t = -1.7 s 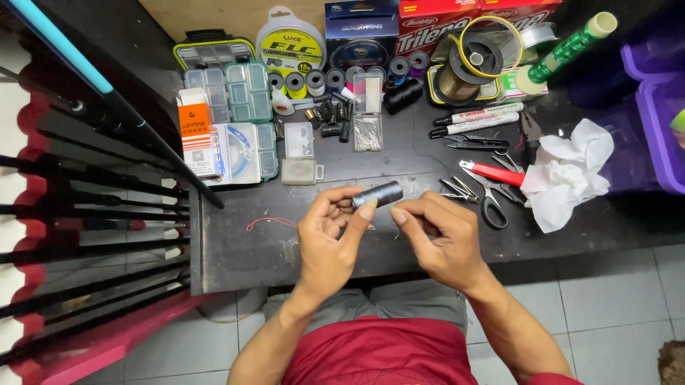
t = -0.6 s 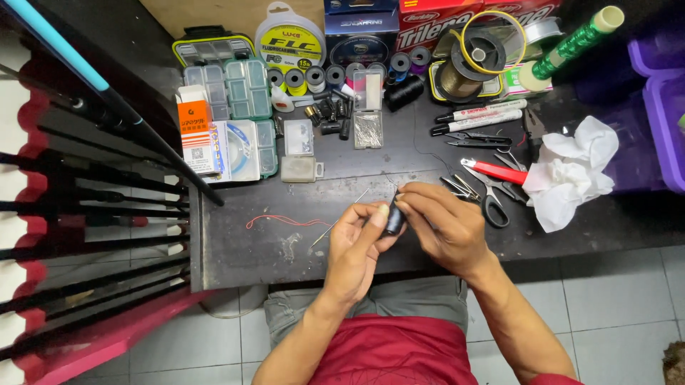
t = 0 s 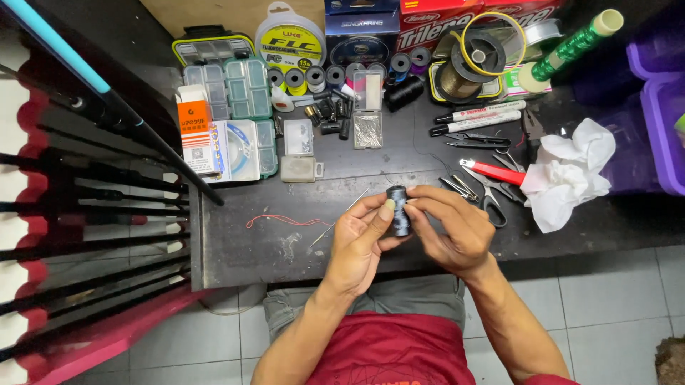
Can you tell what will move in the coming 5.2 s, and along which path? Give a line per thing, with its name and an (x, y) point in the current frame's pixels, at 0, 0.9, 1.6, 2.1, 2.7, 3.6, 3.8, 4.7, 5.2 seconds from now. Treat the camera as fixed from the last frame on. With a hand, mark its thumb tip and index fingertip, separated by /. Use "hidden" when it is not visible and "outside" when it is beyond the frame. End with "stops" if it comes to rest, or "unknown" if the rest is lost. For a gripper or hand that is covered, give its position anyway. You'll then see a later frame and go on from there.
blue-gray thread spool: (398, 211) (379, 231) (370, 180) (392, 178) (384, 208) (508, 200) outside hidden hidden
small yellow tape piece: hidden outside (520, 101) (400, 177) (386, 209) (513, 188) hidden hidden hidden
large crumpled white tissue: (567, 174) (567, 174) (567, 174) (567, 174) (567, 174) (567, 174) (567, 174) (567, 174) (595, 161)
left hand: (387, 207)/(393, 197) (380, 227)/(376, 210) (369, 181)/(359, 156) (390, 186)/(374, 150) (390, 212)/(391, 184) (322, 229)/(325, 228) (287, 224)/(290, 233) stops
right hand: (408, 204)/(410, 206) outside (534, 99)/(537, 104) (405, 174)/(414, 170) (392, 208)/(383, 176) (536, 187)/(520, 172) outside unknown

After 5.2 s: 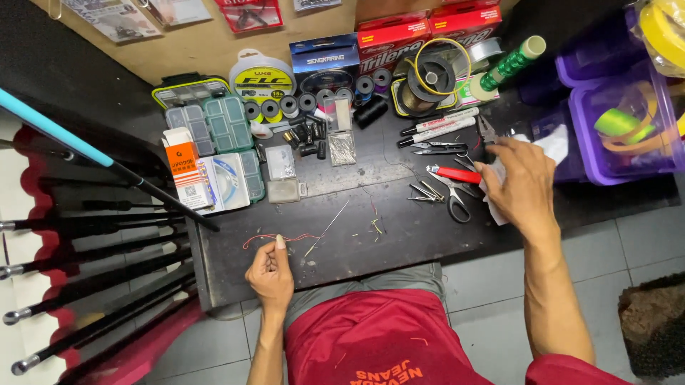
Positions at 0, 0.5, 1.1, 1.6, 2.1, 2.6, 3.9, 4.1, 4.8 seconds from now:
large crumpled white tissue: (532, 163) (521, 179) (540, 150) (516, 109) (500, 143) stops
black thread spool: (370, 111) (370, 111) (370, 111) (370, 111) (370, 111) (370, 111) (367, 116) (370, 127) (451, 140)
left hand: (281, 242)/(284, 247) (283, 242)/(285, 246) (284, 241)/(286, 245) (286, 242)/(287, 244) (284, 241)/(288, 244) (287, 239)/(288, 243) (283, 243)/(285, 244) (282, 243)/(285, 244) (445, 237)/(438, 192)
right hand: (480, 168)/(492, 147) (493, 188)/(530, 149) (533, 155)/(548, 143) (496, 140)/(494, 121) (484, 146)/(475, 135) (502, 269)/(496, 271) (378, 132)/(367, 106) (378, 140)/(376, 116) (456, 157)/(445, 120)

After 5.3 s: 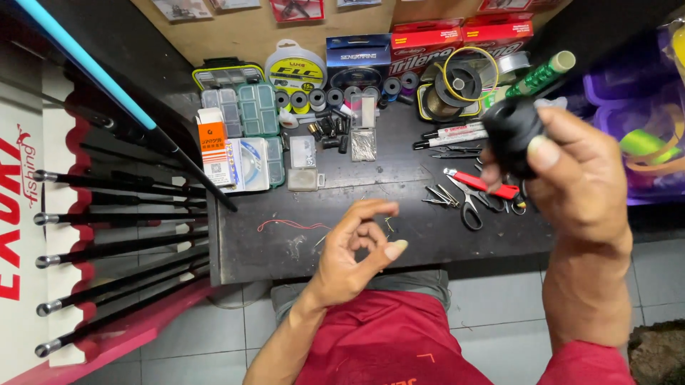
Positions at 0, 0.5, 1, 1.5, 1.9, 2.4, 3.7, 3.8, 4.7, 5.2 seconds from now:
black thread spool: (516, 136) (614, 62) (433, 122) (399, 114) stops
red utility knife: (483, 184) (483, 184) (483, 184) (483, 184) (483, 184) hidden (477, 180) (465, 198) (511, 188) (497, 206)
black-handled scissors: (468, 203) (468, 203) (468, 203) (468, 203) (468, 203) (468, 203) (468, 203) (468, 203) (468, 203) (482, 194)
long metal needle: (339, 219) (339, 219) (339, 219) (339, 219) (339, 219) (339, 219) (347, 218) (348, 220) (425, 208) (468, 201)
bunch of metal pins: (441, 197) (441, 197) (441, 197) (441, 197) (441, 197) (441, 197) (441, 197) (441, 198) (491, 169) hidden
left hand: (402, 247)/(398, 212) (378, 258)/(395, 268) (208, 306)/(226, 309) (308, 297)/(312, 301) (340, 259)/(347, 257) (360, 243)/(358, 249) (322, 247)/(330, 233) (321, 245)/(327, 235) (419, 259)/(419, 246) (475, 237)/(470, 211)
right hand: (533, 147)/(498, 123) (648, 65)/(572, 51) (426, 133)/(431, 106) (400, 126)/(397, 102) (366, 231)/(332, 213) (427, 129)/(433, 140) (472, 194)/(476, 173) (452, 208)/(461, 187) (492, 188)/(509, 177) (479, 207)/(499, 201)

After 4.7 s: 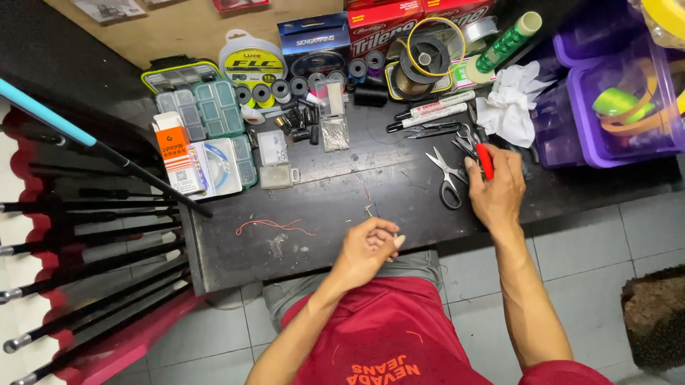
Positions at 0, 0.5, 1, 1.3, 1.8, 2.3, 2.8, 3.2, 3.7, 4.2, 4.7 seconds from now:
large crumpled white tissue: (510, 104) (510, 104) (510, 104) (510, 104) (510, 104) (510, 104) (510, 104) (510, 104) (510, 104) (507, 97) (529, 118)
red utility knife: (485, 160) (473, 180) (472, 169) (475, 170) (473, 163) (439, 160) (426, 149) (423, 127) (422, 140) stops
black-handled scissors: (446, 180) (456, 170) (457, 155) (456, 154) (454, 152) hidden hidden hidden (451, 158) stops
long metal needle: (400, 189) (447, 178) (457, 159) (456, 154) (441, 135) hidden hidden hidden hidden hidden hidden
left hand: (397, 244)/(397, 229) (453, 214)/(446, 188) (453, 186)/(448, 166) (450, 185)/(447, 166) (428, 183)/(434, 160) (291, 225)/(288, 207) (277, 221)/(273, 207) (277, 220)/(269, 207) (301, 243)/(297, 231) (251, 253)/(243, 243) (256, 249)/(250, 240)
right hand: (466, 163)/(482, 149) (455, 183)/(475, 174) (456, 166)/(475, 162) (462, 167)/(476, 162) (464, 159)/(473, 154) (432, 161)/(441, 149) (417, 152)/(430, 141) (413, 133)/(432, 120) (376, 182)/(377, 162) (485, 114)/(513, 84) (553, 112)/(562, 103)

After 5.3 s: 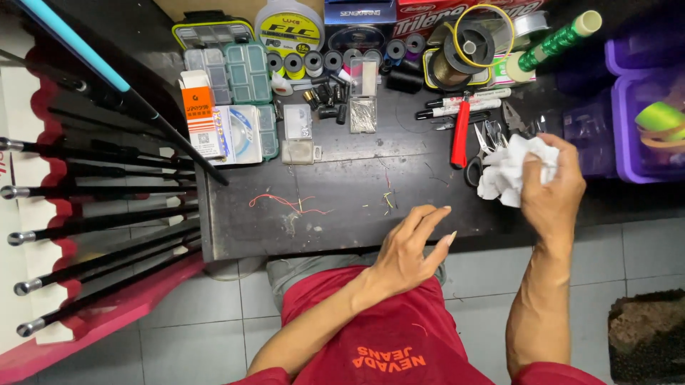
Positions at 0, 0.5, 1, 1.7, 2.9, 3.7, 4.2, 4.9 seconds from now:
large crumpled white tissue: (516, 169) (588, 117) (544, 105) stops
small white tissue wad: hidden hidden (436, 141) (374, 160) (372, 135) (343, 194) (401, 192) (421, 206)
left hand: (446, 234)/(442, 208) (327, 233)/(327, 219) (343, 233)/(341, 218) (328, 238)/(327, 225) (318, 239)/(317, 226) (296, 245)/(295, 233) (305, 241)/(305, 230) (315, 239)/(317, 228)
right hand: (531, 156)/(541, 138) (577, 125)/(623, 104) (435, 159)/(428, 143) (383, 175)/(370, 162) (380, 146)/(370, 135) (351, 207)/(339, 206) (406, 208)/(403, 213) (424, 212)/(417, 217)

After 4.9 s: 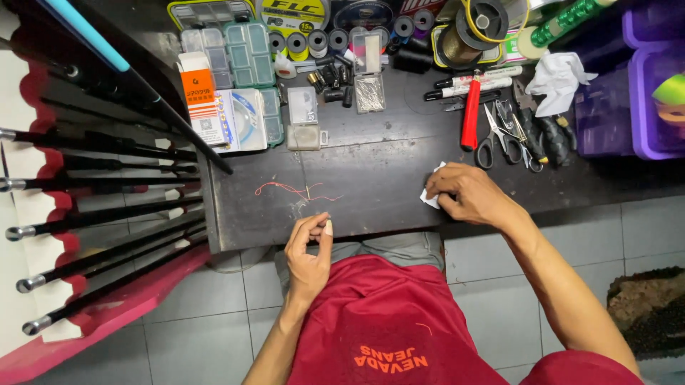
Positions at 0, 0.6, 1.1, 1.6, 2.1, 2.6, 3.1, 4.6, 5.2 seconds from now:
small white tissue wad: (433, 188) (449, 182) (463, 175) (413, 148) (585, 104) (568, 91) hidden hidden hidden
looped red cord: (291, 189) (291, 189) (291, 189) (291, 189) (291, 189) (291, 189) (290, 188) (259, 198) (258, 196)
left hand: (327, 225)/(328, 214) (333, 221)/(336, 211) (276, 210)/(275, 200) (253, 203)/(248, 191) (259, 198)/(255, 188) (260, 198)/(255, 190) (265, 196)/(252, 186) (283, 194)/(278, 193) (260, 202)/(283, 221)
right hand: (437, 194)/(430, 200) (542, 285)/(531, 282) (472, 179)/(466, 166) (423, 154)/(422, 146) (575, 119)/(586, 97) (550, 96)/(579, 79) (472, 129)/(481, 116) (389, 177)/(385, 174) (398, 172)/(391, 172)

